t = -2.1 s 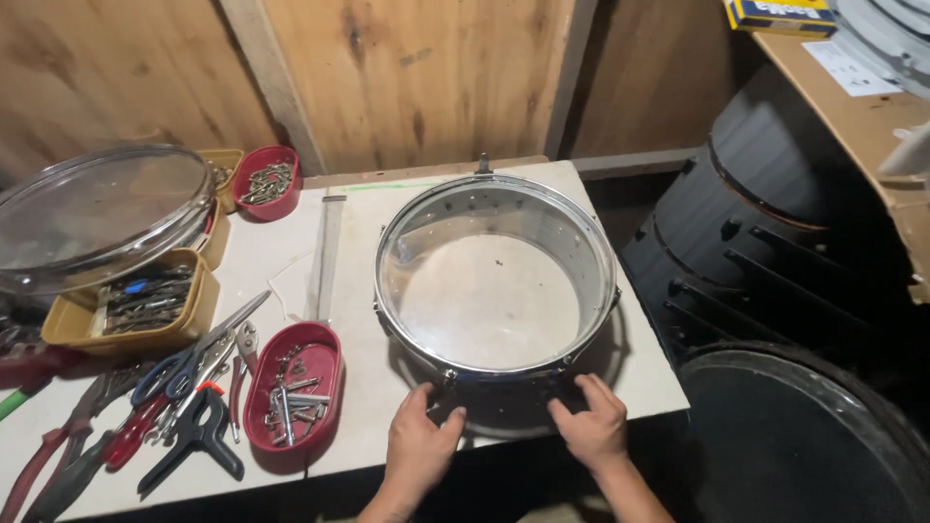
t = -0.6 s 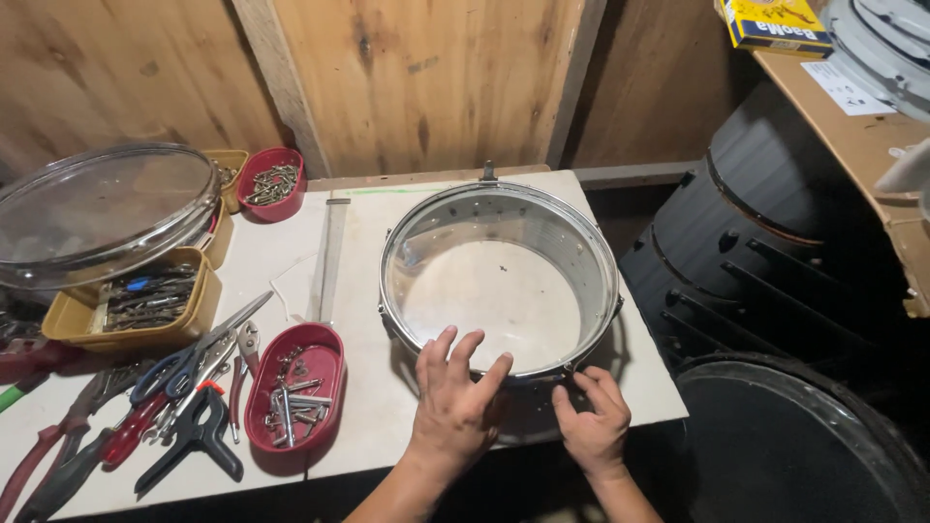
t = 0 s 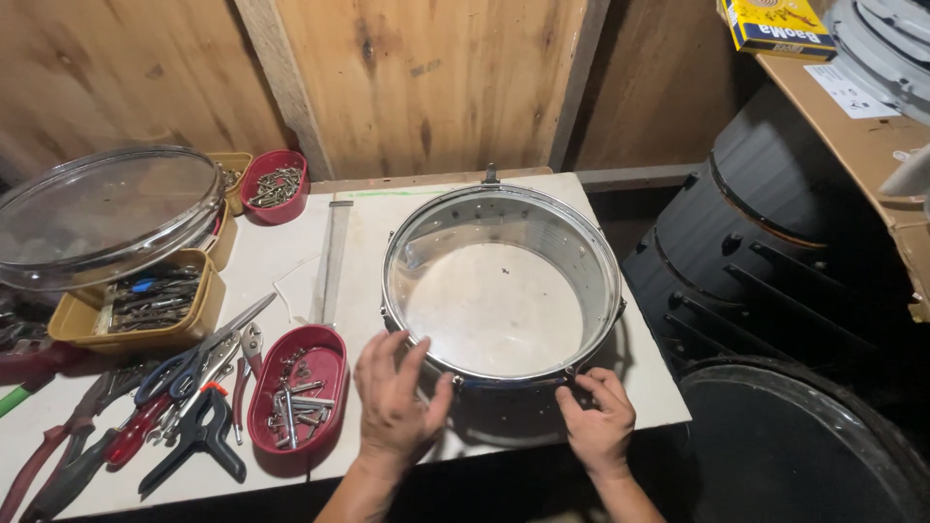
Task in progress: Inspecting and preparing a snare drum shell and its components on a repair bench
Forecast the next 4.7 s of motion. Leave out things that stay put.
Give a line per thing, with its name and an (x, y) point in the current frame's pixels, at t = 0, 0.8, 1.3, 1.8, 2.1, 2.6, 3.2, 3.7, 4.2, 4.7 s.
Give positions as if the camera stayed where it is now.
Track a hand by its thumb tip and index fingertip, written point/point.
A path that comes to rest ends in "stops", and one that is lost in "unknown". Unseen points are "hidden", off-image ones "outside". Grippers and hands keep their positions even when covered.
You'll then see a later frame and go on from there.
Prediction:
snare drum with clear head and chrome rim: (501, 288) (497, 288) (474, 287) stops
left hand: (447, 375)/(427, 344) (439, 367)/(412, 340) (494, 387)/(480, 378) (491, 370)/(485, 373) (493, 372)/(494, 373) (491, 374)/(492, 376) (490, 372)/(490, 374) (485, 372)/(481, 376) (497, 376)/(493, 372) (494, 372)/(491, 367)
right hand: (561, 386)/(571, 379) (554, 387)/(561, 380) (520, 403)/(522, 396) (540, 400)/(537, 402) (530, 411)/(532, 406) (518, 388)/(545, 363) (527, 402)/(508, 362) (516, 393)/(504, 363) (525, 409)/(536, 386) (504, 397)/(522, 377)

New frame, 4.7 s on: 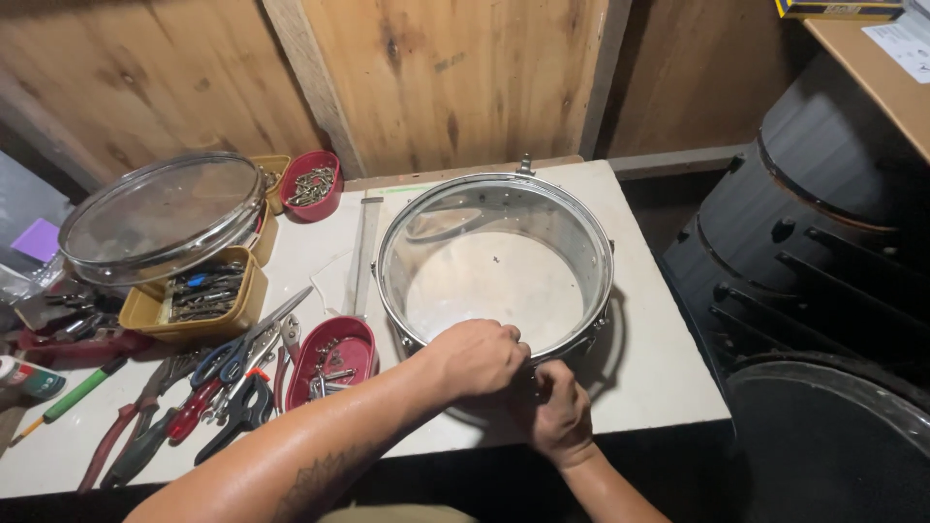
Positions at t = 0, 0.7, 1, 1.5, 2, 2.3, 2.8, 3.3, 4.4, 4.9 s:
left hand: (512, 361)/(510, 356) (509, 362)/(503, 359) (507, 361)/(505, 359) (503, 357)/(501, 356) (502, 364)/(501, 364) (503, 364)/(503, 364) (502, 359)/(499, 360) (502, 369)/(500, 364) (499, 365)/(495, 363) (403, 307)/(410, 291)
right hand: (521, 386)/(540, 367) (531, 379)/(526, 344) (526, 381)/(525, 345) (549, 419)/(536, 387) (539, 409)/(555, 418) (527, 406)/(553, 416) (511, 392)/(517, 396) (507, 391)/(513, 391) (506, 391)/(514, 394) (507, 383)/(515, 378)

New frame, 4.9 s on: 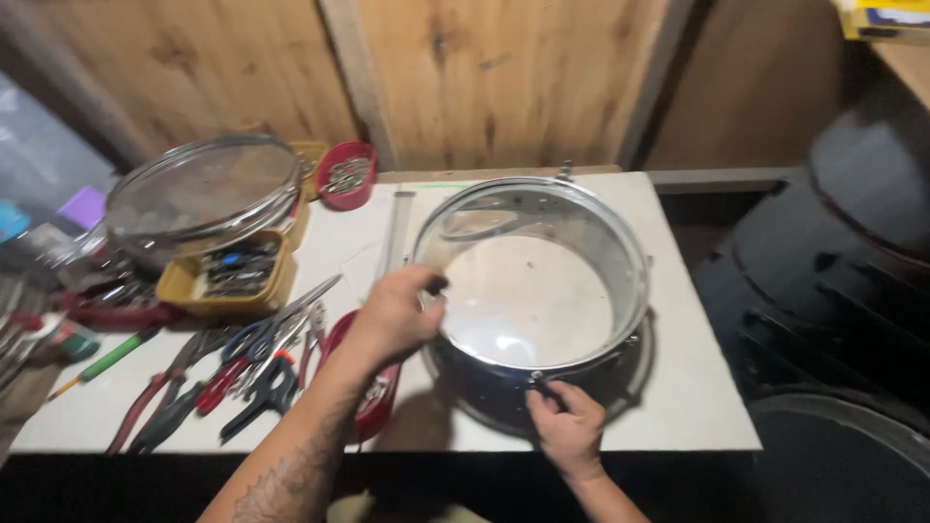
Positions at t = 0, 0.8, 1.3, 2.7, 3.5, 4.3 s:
left hand: (440, 305)/(447, 290) (275, 385)/(275, 375) (325, 358)/(325, 347) (426, 397)/(427, 382) (432, 409)/(432, 392) (432, 410)/(432, 396)

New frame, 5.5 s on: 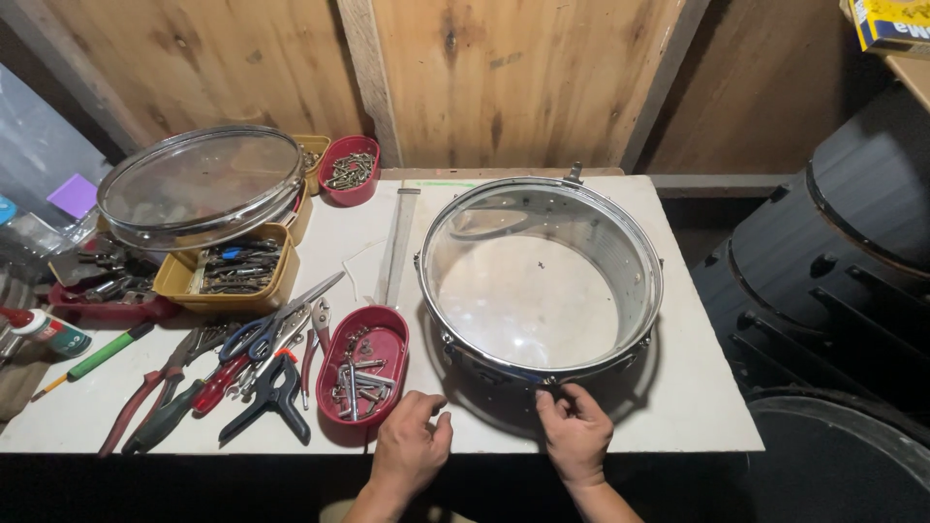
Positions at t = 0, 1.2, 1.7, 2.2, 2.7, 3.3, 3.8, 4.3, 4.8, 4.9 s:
left hand: (444, 415)/(444, 401) (445, 417)/(444, 404) (447, 419)/(447, 406) (450, 410)/(449, 392) (449, 351)/(441, 343) stops

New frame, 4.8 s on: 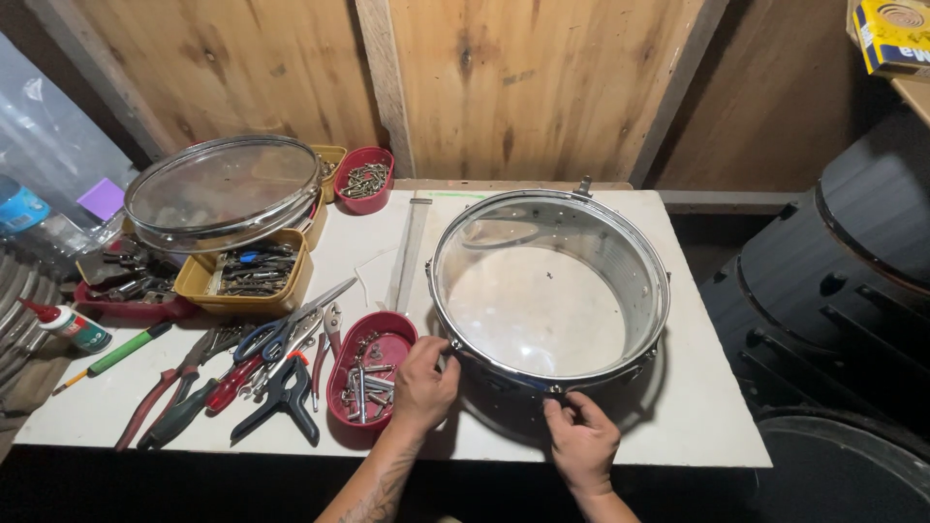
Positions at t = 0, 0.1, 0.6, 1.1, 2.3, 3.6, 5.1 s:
snare drum with clear head and chrome rim: (549, 293) (549, 293) (548, 293) (567, 298) (607, 311) stops
left hand: (453, 360)/(449, 344) (456, 364)/(447, 344) (454, 361)/(446, 345) (498, 398)/(490, 376) (499, 365)/(502, 357) (498, 363)/(499, 355) (472, 349)/(480, 328)
right hand: (552, 402)/(564, 397) (552, 400)/(561, 399) (550, 401)/(560, 396) (606, 405)/(616, 397) (610, 430)/(616, 434) (594, 421)/(605, 427) (585, 419)/(605, 430)

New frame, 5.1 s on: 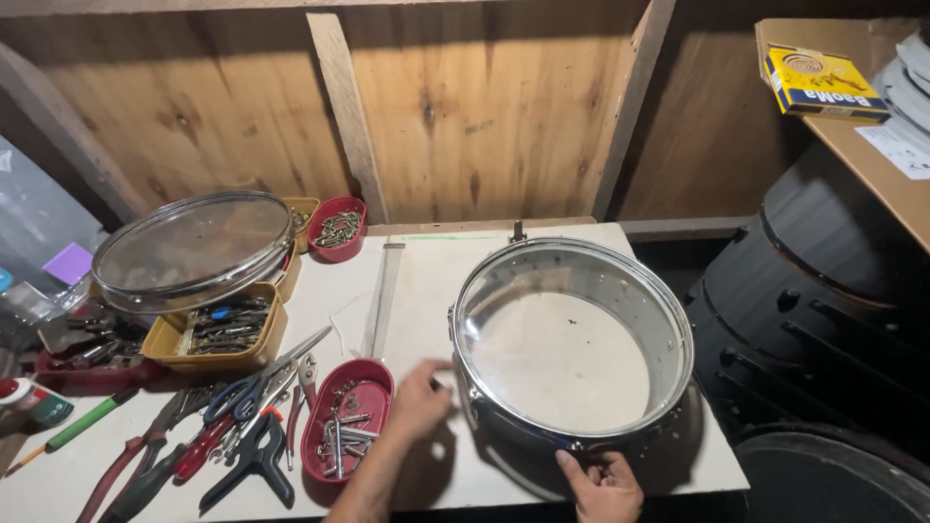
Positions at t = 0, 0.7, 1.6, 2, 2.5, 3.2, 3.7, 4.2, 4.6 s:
snare drum with clear head and chrome rim: (571, 344) (572, 338) (573, 322) (574, 323) (572, 322) (574, 321) (573, 323) (572, 326) (561, 341)
left hand: (447, 389)/(455, 367) (457, 388)/(462, 363) (488, 392)/(482, 377) (487, 390)/(482, 374) (488, 391)/(483, 380) (485, 386)/(484, 376) (485, 384)/(483, 378) (490, 398)/(488, 391) (558, 514)/(557, 498)
right hand: (564, 452)/(585, 462) (629, 460)/(658, 424) (583, 428)/(590, 426) (582, 426)/(591, 430) (583, 426)/(590, 427) (581, 427)/(590, 427) (581, 426)/(592, 430) (591, 430)/(601, 439) (672, 414)/(676, 399)

